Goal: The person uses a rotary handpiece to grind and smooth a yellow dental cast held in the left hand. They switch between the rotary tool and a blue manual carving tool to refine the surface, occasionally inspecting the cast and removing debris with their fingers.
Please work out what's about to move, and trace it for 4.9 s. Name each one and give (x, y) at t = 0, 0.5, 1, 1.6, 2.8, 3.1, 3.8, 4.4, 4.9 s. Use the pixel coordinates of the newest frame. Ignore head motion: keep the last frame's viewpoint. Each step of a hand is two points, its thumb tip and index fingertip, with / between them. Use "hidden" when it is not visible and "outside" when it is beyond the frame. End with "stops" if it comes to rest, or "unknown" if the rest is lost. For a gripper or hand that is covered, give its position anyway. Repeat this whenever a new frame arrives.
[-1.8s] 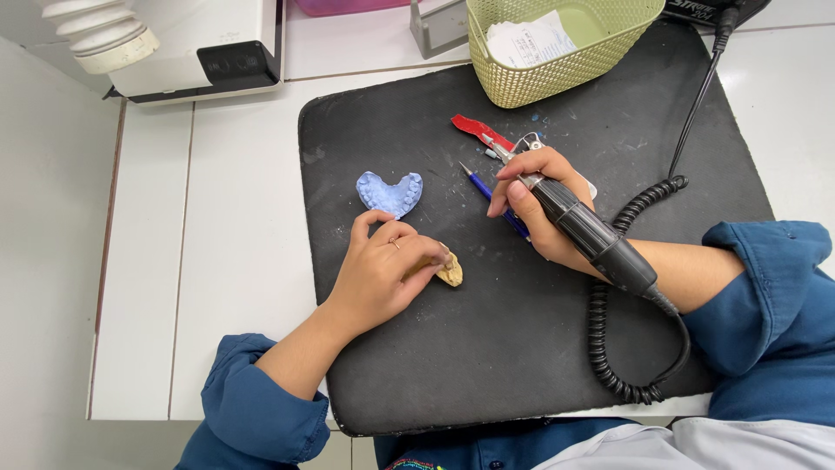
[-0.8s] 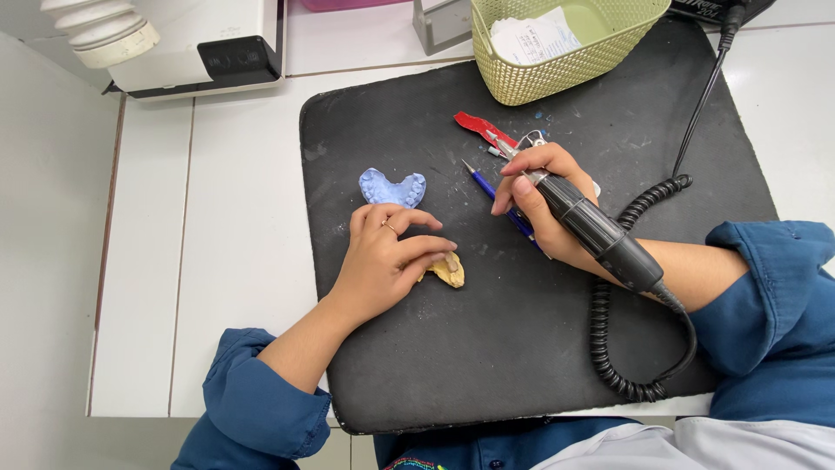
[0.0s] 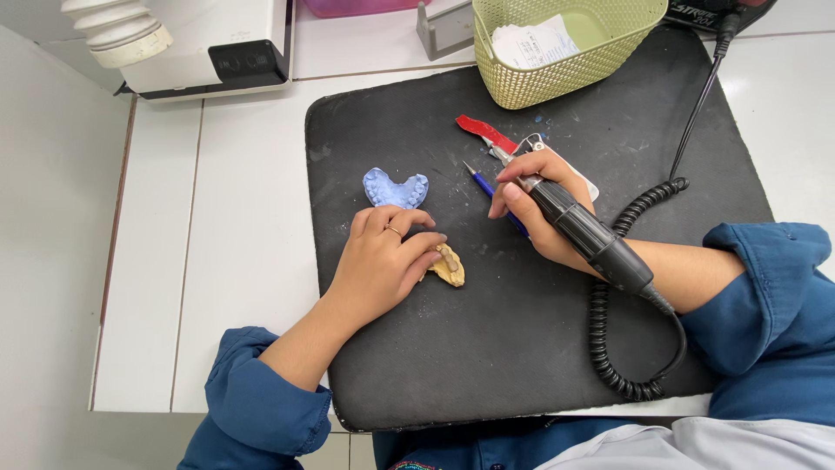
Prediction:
yellow dental cast: (446, 268) (452, 267) (459, 269) (458, 260) (472, 284) (475, 295) (468, 280) (451, 269) (450, 265)
black rotary handpiece: (584, 231) (551, 269) (539, 274) (533, 280) (529, 325) (532, 328) (532, 327) (562, 256) (562, 261)
small tooth-colored dental bridge: (447, 257) (456, 242) (464, 243) (461, 249) (463, 298) (467, 311) (462, 288) (450, 253) (451, 250)
left hand: (438, 256)/(440, 238) (445, 249)/(443, 236) (444, 250)/(460, 233) (450, 264)/(459, 223) (474, 312)/(463, 279) (478, 315)/(466, 293) (468, 298)/(458, 266) (436, 251)/(446, 249) (431, 250)/(443, 245)
right hand: (510, 188)/(506, 177) (480, 238)/(500, 211) (474, 248)/(488, 227) (474, 256)/(490, 227) (484, 307)/(512, 281) (489, 316)/(521, 292) (483, 297)/(515, 284) (496, 212)/(512, 197) (494, 216)/(509, 201)

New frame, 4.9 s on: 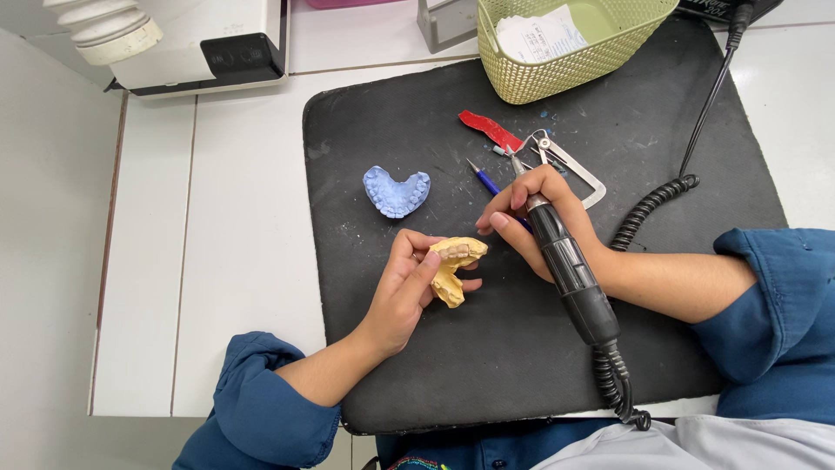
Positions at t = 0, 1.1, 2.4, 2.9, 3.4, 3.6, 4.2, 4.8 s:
yellow dental cast: (451, 268) (463, 297) (468, 305) (469, 306) (469, 307) (468, 307) (453, 270) (468, 283)
black rotary handpiece: (569, 265) (585, 299) (589, 300) (588, 300) (588, 300) (587, 301) (546, 321) (547, 334)
small tooth-colored dental bridge: (453, 252) (464, 264) (466, 271) (467, 273) (467, 273) (466, 273) (448, 273) (452, 265)
left hand: (432, 253)/(445, 246) (424, 280)/(449, 275) (424, 278)/(449, 283) (426, 280)/(448, 283) (425, 280)/(449, 283) (426, 277)/(450, 280) (454, 282)/(446, 257) (474, 298)/(454, 282)
right hand: (498, 218)/(514, 202) (504, 268)/(532, 235) (506, 276)/(532, 243) (506, 276)/(532, 245) (506, 278)/(532, 245) (506, 278)/(532, 245) (494, 293)/(523, 271) (493, 307)/(527, 292)

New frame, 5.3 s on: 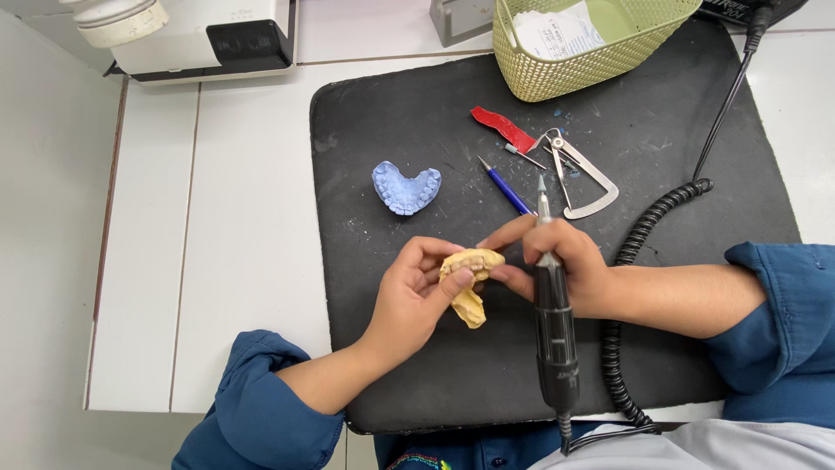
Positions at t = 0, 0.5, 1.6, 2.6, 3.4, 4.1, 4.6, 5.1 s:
yellow dental cast: (468, 283) (468, 280) (478, 291) (481, 290) (474, 283) (467, 277) (469, 278) (455, 247)
black rotary handpiece: (553, 313) (539, 298) (533, 308) (526, 310) (518, 306) (520, 303) (519, 305) (524, 299)
small tooth-colored dental bridge: (466, 264) (472, 247) (479, 258) (480, 257) (478, 252) (477, 249) (476, 251) (461, 235)
left hand: (463, 274)/(463, 252) (443, 253)/(470, 237) (464, 265)/(479, 251) (470, 265)/(495, 265) (462, 258)/(487, 247) (462, 264)/(477, 236) (463, 264)/(482, 238) (453, 257)/(451, 214)
right hand: (499, 276)/(531, 257) (497, 251)/(519, 244) (490, 267)/(518, 252) (490, 267)/(516, 262) (488, 265)/(509, 257) (489, 267)/(510, 255) (486, 267)/(511, 258) (490, 256)/(513, 245)

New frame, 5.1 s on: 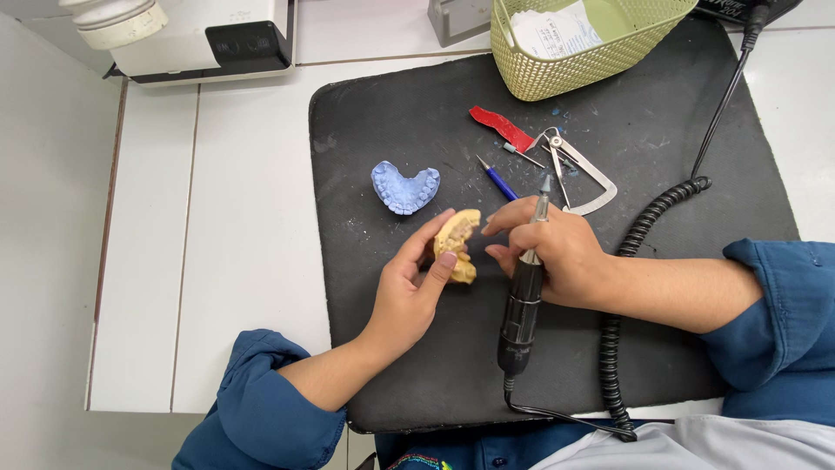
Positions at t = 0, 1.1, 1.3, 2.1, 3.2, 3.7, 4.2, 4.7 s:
yellow dental cast: (455, 245) (469, 255) (470, 254) (462, 257) (469, 261) (458, 255) (457, 259) (466, 268)
black rotary handpiece: (523, 295) (494, 291) stops
small tooth-colored dental bridge: (461, 234) (477, 269) (476, 268) (475, 263) (477, 267) (498, 255) (503, 258) (491, 268)
left hand: (454, 255)/(452, 212) (481, 285)/(477, 245) (481, 285)/(473, 249) (478, 284)/(457, 230) (487, 287)/(466, 242) (480, 286)/(444, 229) (480, 293)/(438, 232) (489, 299)/(458, 235)
right hand: (490, 254)/(512, 242) (483, 289)/(485, 268) (482, 288)/(486, 269) (484, 284)/(484, 269) (480, 284)/(481, 274) (510, 254)/(489, 249) (519, 251)/(491, 252) (504, 275)/(491, 263)

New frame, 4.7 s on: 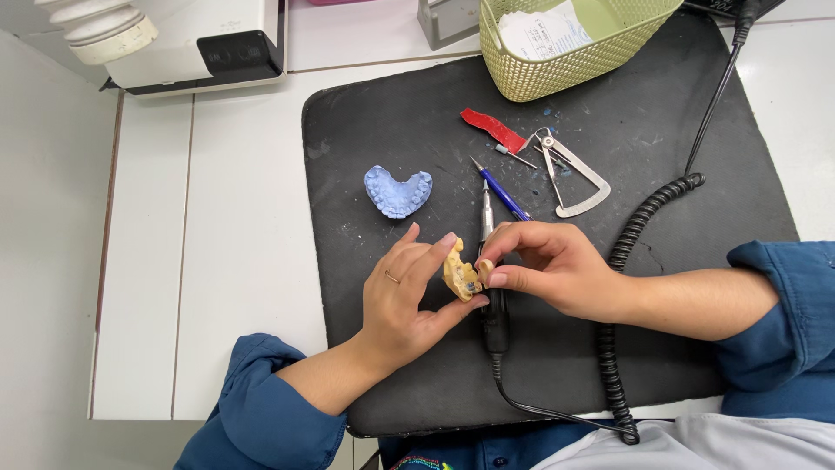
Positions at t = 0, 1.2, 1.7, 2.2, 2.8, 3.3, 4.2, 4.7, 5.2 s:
yellow dental cast: (459, 272) (461, 257) (466, 261) (478, 265) (466, 253) (454, 289) (473, 306) (454, 341) (467, 372)
small tooth-colored dental bridge: (485, 272) (473, 257) (476, 253) (484, 259) (494, 267) (467, 277) (472, 290) (445, 321) hidden
small pink ball: hidden (224, 194) (224, 194) (224, 194) (224, 194) (224, 194) (236, 196) (244, 197) (418, 223)
left hand: (484, 302)/(450, 239) (471, 295)/(452, 218) (470, 295)/(463, 220) (458, 273)/(444, 218) (463, 236)/(459, 186) (462, 308)/(445, 245) (267, 207)/(238, 175) (244, 194)/(236, 194) (410, 223)/(411, 220)
right hand: (498, 278)/(486, 266) (481, 261)/(474, 250) (481, 264)/(478, 251) (491, 269)/(481, 249) (508, 289)/(494, 261) (476, 293)/(467, 262) (479, 308)/(466, 258) (455, 348)/(445, 287) (459, 362)/(440, 317)

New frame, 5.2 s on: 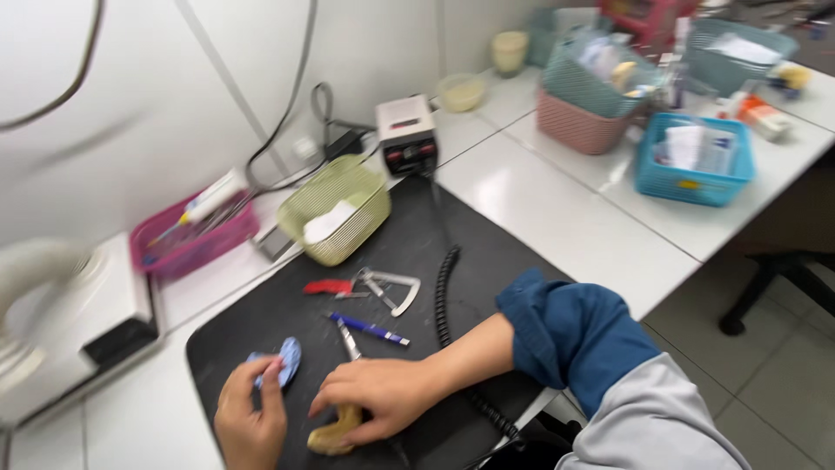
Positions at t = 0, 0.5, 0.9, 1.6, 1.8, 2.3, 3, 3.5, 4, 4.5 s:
yellow dental cast: (334, 433) (362, 401) (362, 401) (346, 417) (316, 420) (270, 431) (246, 415) (248, 396) (246, 381) (255, 384)
small tooth-colored dental bridge: hidden hidden hidden hidden hidden hidden hidden (306, 397) (315, 405) (324, 410)
small pink ball: (277, 363) hidden hidden hidden (474, 190) hidden hidden hidden hidden hidden
left hand: (272, 367)/(272, 365) (298, 368)/(304, 368) (314, 391)/(313, 378) (341, 434)/(331, 395) (344, 452)/(330, 404) (330, 447)/(314, 418) (320, 425)/(300, 402) (300, 411)/(299, 399) (326, 445)/(305, 405) (331, 427)/(309, 405)
right hand: (349, 446)/(314, 416) (330, 393)/(317, 379) (347, 365)/(347, 353) (414, 201)/(416, 188) (447, 154)/(439, 142) (358, 323)/(351, 312) (329, 429)/(308, 406) (320, 395)/(307, 385) (340, 390)/(325, 382) (343, 401)/(330, 389)

